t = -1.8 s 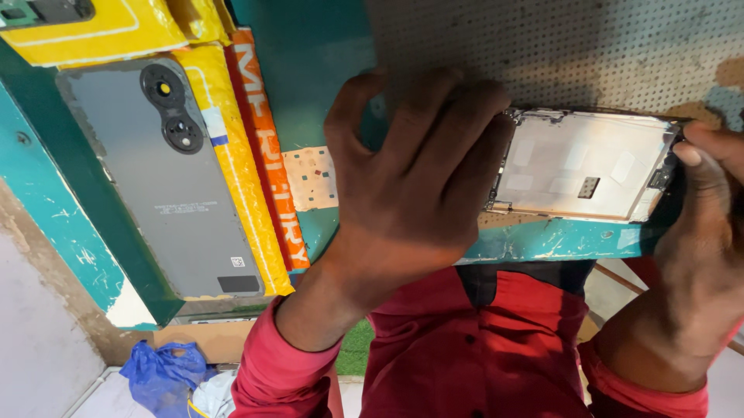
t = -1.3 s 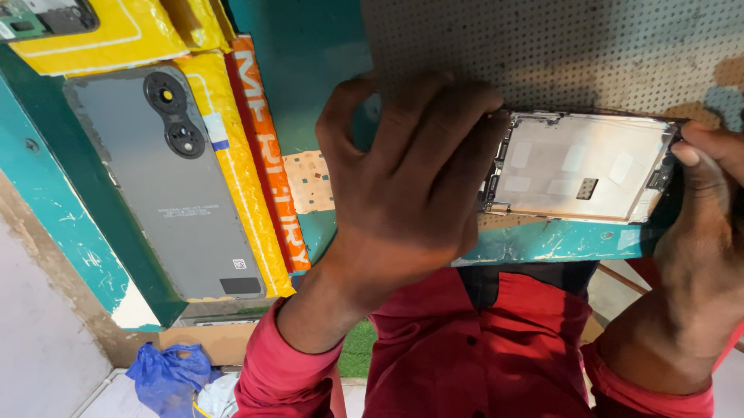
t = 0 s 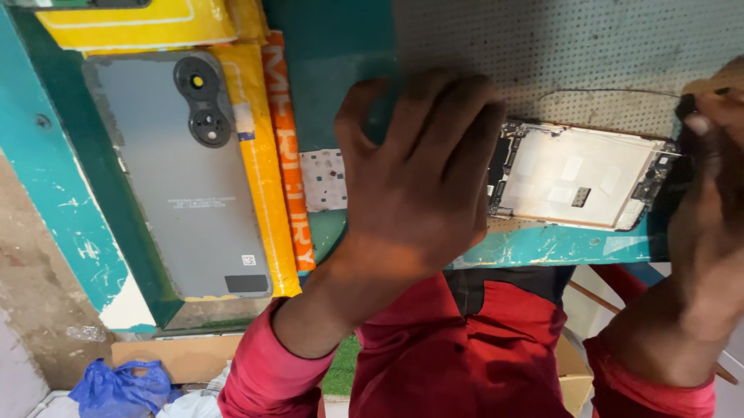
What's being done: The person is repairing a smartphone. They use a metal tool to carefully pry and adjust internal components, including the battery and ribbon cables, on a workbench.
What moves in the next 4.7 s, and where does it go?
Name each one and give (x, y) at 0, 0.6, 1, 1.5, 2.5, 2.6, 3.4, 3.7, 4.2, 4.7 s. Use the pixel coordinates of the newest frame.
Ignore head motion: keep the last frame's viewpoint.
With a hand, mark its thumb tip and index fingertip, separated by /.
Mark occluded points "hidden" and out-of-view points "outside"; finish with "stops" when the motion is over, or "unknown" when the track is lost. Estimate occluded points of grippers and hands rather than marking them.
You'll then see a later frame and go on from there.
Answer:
opened smartphone chassis: (552, 172) (575, 172) (550, 176) (545, 165) (544, 168) (549, 168) (587, 162) (581, 167) (591, 173) (604, 172)
metal tweezers: hidden outside (686, 141) (590, 245) (574, 236) (576, 237) (562, 224) (568, 235) (685, 201) outside
left hand: (474, 151)/(490, 106) (501, 131)/(505, 108) (470, 142)/(484, 109) (469, 143)/(471, 103) (469, 142)/(475, 105) (471, 141)/(478, 106) (492, 133)/(517, 116) (487, 135)/(511, 110) (498, 147)/(532, 117) (554, 151)/(578, 123)
right hand: (699, 130)/(694, 107) outside (701, 248)/(719, 236) (584, 257)/(601, 257) (559, 240)/(600, 254) (563, 242)/(603, 255) (537, 243)/(565, 253) (548, 237)/(582, 260) (708, 225)/(725, 211) outside

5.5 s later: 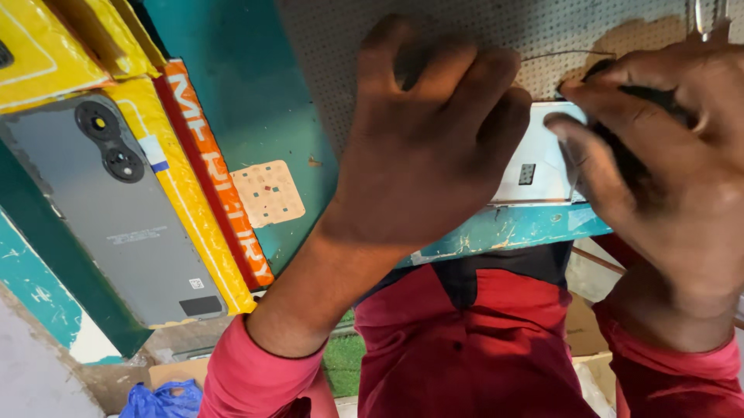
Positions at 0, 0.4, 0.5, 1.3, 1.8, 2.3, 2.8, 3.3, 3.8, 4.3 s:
opened smartphone chassis: (529, 153) (522, 156) (522, 156) (582, 156) (582, 149) (558, 142) (569, 140) (578, 139) (579, 142) (575, 152)
left hand: (486, 124)/(491, 106) (486, 126)/(485, 114) (488, 128)/(486, 116) (534, 126)/(531, 115) (536, 115)/(529, 109) (515, 114)/(516, 98) (523, 110)/(516, 105) (536, 106)/(531, 105) (554, 100)/(536, 95) (570, 99)/(546, 91)
right hand: (567, 134)/(589, 96) (580, 134)/(579, 112) (572, 130)/(575, 109) (611, 137)/(623, 118) (611, 153)/(621, 137) (598, 142)/(608, 121) (595, 150)/(617, 129) (603, 140)/(617, 123) (602, 139)/(616, 128) (597, 130)/(618, 133)

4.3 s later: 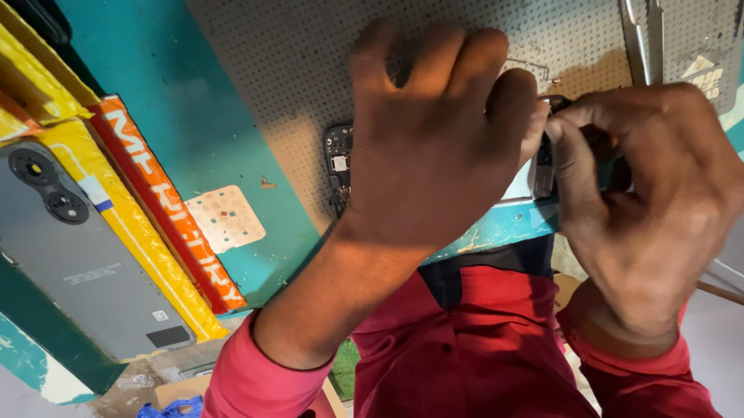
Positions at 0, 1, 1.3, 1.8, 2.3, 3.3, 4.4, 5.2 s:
opened smartphone chassis: (532, 163) (531, 159) (534, 156) (531, 145) (537, 135) (538, 128) (533, 130) (530, 134)
thin white antenna cable: (551, 115) (564, 113) (569, 110) (565, 110) (568, 107) (562, 102) (557, 107) (555, 110)
left hand: (523, 105)/(495, 99) (517, 111)/(493, 99) (515, 105)/(485, 99) (511, 101)/(480, 100) (511, 93)/(481, 100) (510, 85)/(480, 95) (510, 88)/(478, 96) (505, 89)/(482, 94)
right hand: (562, 131)/(583, 134) (574, 141)/(589, 123) (581, 139)/(594, 121) (594, 136)/(606, 110) (586, 128)/(597, 117) (592, 128)/(590, 103) (587, 128)/(580, 107) (569, 140)/(576, 109)

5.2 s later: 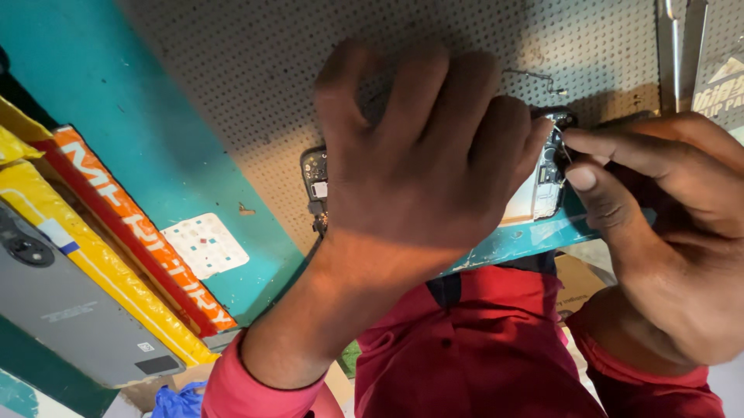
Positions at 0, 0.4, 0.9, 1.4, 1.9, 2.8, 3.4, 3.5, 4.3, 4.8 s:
opened smartphone chassis: (530, 180) (529, 191) (524, 193) (514, 204) (515, 206) (519, 209) (525, 204) (527, 203) (529, 200) (529, 208)
thin white antenna cable: (560, 136) (552, 135) (545, 127) (545, 157) (539, 160) (548, 157) (553, 147) (553, 147) (550, 152) (560, 159)
left hand: (502, 126)/(475, 133) (502, 129)/(476, 135) (489, 147)/(473, 137) (477, 145)/(473, 126) (481, 147)/(473, 128) (493, 140)/(480, 126) (518, 139)/(491, 118) (518, 141)/(489, 119) (536, 138)/(491, 116) (541, 156)/(496, 122)
right hand: (574, 171)/(584, 136) (563, 160)/(574, 144) (555, 133)/(572, 144) (539, 168)/(568, 155) (537, 172)/(558, 151) (550, 203)/(567, 176) (567, 191)/(580, 178) (571, 189)/(580, 178) (570, 174)/(584, 168) (577, 163)/(589, 157)

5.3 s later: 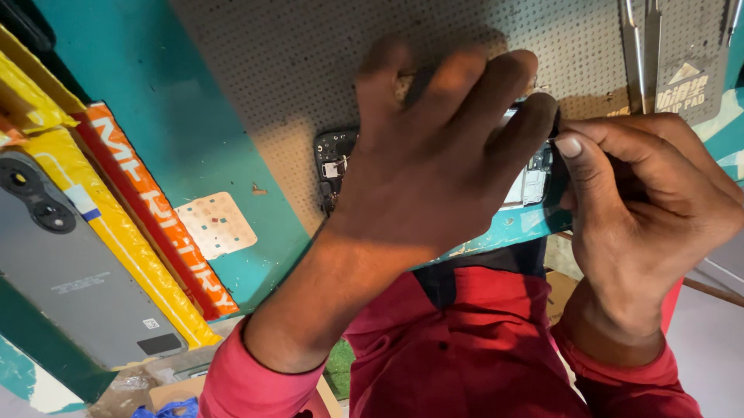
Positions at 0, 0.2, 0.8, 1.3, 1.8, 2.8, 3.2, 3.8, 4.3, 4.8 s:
left hand: (508, 140)/(516, 103) (507, 146)/(514, 110) (501, 138)/(510, 101) (495, 127)/(500, 98) (497, 139)/(512, 106) (497, 150)/(509, 115) (497, 152)/(512, 110) (498, 152)/(512, 109) (492, 128)/(498, 99) (486, 129)/(492, 113)
right hand: (561, 129)/(573, 127) (563, 134)/(573, 127) (565, 132)/(575, 125) (570, 131)/(579, 130) (569, 132)/(578, 132) (560, 142)/(566, 140) (565, 141)/(571, 142) (566, 146)/(572, 146) (576, 140)/(582, 143) (569, 147)/(579, 151)

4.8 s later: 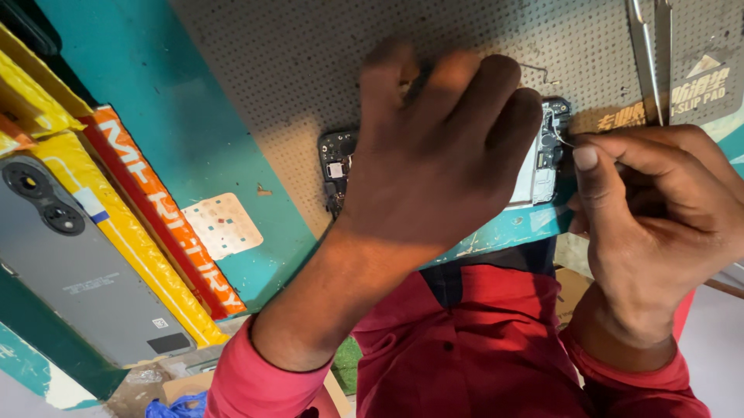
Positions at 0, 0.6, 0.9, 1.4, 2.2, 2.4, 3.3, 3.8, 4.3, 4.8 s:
opened smartphone chassis: (530, 165) (525, 171) (520, 177) (517, 173) (524, 170) (524, 170) (516, 185) (515, 167) (517, 162) (513, 168)
metal tweezers: (652, 58) (652, 58) (652, 58) (652, 58) (652, 58) (652, 58) (652, 58) (651, 34) (655, 118) (659, 210)
thin white antenna cable: (559, 137) (542, 137) (551, 136) (537, 135) (545, 131) (540, 132) (541, 131) (542, 130) (542, 130) (538, 135)
left hand: (492, 125)/(498, 109) (495, 129)/(500, 109) (501, 132)/(498, 109) (496, 128)/(497, 104) (497, 127)/(497, 100) (496, 129)/(495, 102) (507, 128)/(500, 113) (502, 125)/(496, 120) (496, 122)/(495, 118) (485, 137)/(489, 121)
right hand: (578, 144)/(589, 148) (550, 161)/(565, 146) (527, 162)/(562, 118) (551, 152)/(559, 126) (557, 147)/(570, 123) (556, 154)/(563, 138) (557, 169)/(568, 145) (674, 119)/(667, 94) (734, 150)/(734, 123) (612, 176)/(619, 156)

